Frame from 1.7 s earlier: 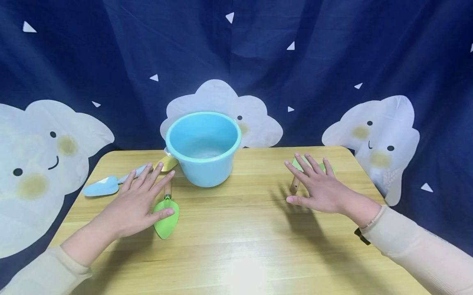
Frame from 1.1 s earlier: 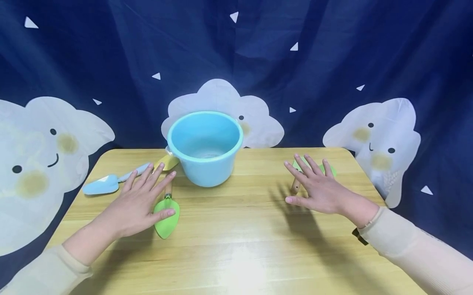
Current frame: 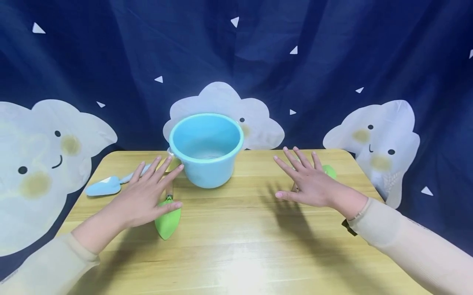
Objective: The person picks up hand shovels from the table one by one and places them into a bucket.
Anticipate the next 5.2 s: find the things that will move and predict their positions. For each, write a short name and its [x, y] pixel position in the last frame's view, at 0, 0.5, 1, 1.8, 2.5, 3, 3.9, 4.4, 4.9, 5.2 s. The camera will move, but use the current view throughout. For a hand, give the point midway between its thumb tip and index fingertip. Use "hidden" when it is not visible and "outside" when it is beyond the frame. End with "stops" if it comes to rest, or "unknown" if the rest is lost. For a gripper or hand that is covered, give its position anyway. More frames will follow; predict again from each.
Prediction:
left hand: [179, 184] [185, 176] unknown

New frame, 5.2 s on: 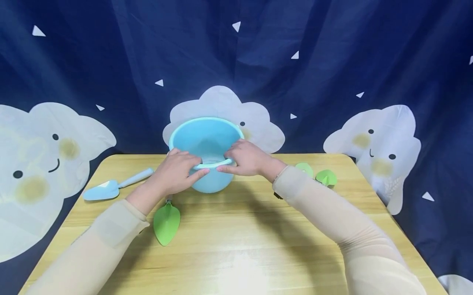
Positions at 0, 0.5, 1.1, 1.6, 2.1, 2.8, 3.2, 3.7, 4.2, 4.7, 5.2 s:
light blue plastic bucket: [208, 155] [208, 156] [210, 157] [213, 158] [217, 160] [223, 161] [225, 162] [228, 163] [230, 165] [232, 166] [233, 168]
left hand: [199, 173] [200, 173] [201, 175] [204, 176] [208, 178] [214, 181] [217, 181] [219, 182] [221, 184] stops
right hand: [225, 167] [225, 167] [227, 169] [230, 171] [234, 173] [241, 176] [243, 178] [246, 180] [247, 182] [249, 184] [250, 185]

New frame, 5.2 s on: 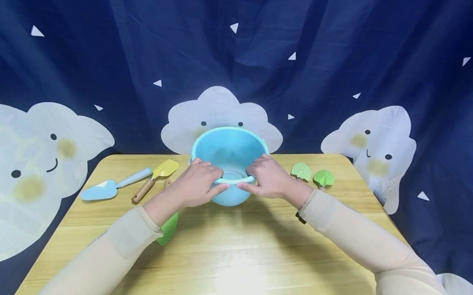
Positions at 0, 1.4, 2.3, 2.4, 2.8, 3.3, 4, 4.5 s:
left hand: [221, 187] [223, 194] stops
right hand: [247, 185] [251, 192] stops

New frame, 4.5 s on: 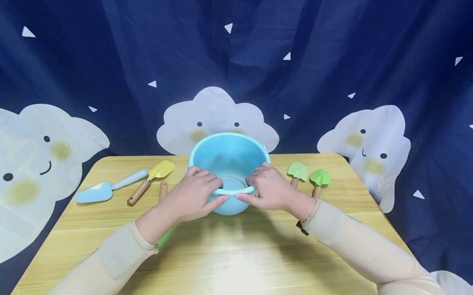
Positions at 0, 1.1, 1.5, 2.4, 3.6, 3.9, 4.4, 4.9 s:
left hand: [221, 196] [220, 189] [212, 182] [181, 168] [168, 184] stops

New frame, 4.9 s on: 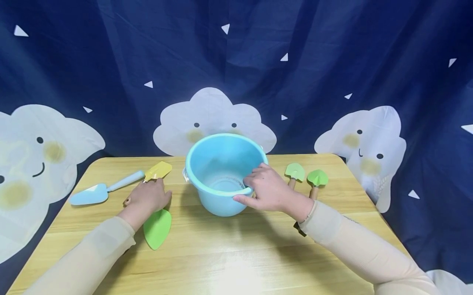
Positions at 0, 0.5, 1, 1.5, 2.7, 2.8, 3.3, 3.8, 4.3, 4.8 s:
green pointed trowel with wooden handle: [160, 214] [159, 212] [158, 212] [158, 210] [159, 208] [160, 207] [159, 206] [162, 204] [165, 202] [167, 200]
left hand: [163, 188] [161, 189] [160, 196] [159, 197] [161, 181] [161, 180] [161, 174] [164, 171] stops

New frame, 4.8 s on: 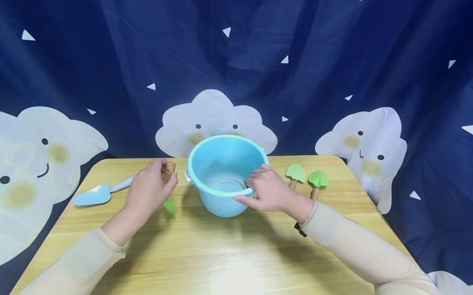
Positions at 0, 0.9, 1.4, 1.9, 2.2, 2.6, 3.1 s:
green pointed trowel with wooden handle: [169, 200] [168, 191] [164, 181] [161, 165] [161, 158] [160, 148] [170, 141]
left hand: [167, 172] [163, 167] [159, 155] [155, 135] [154, 126] [152, 116] [162, 108]

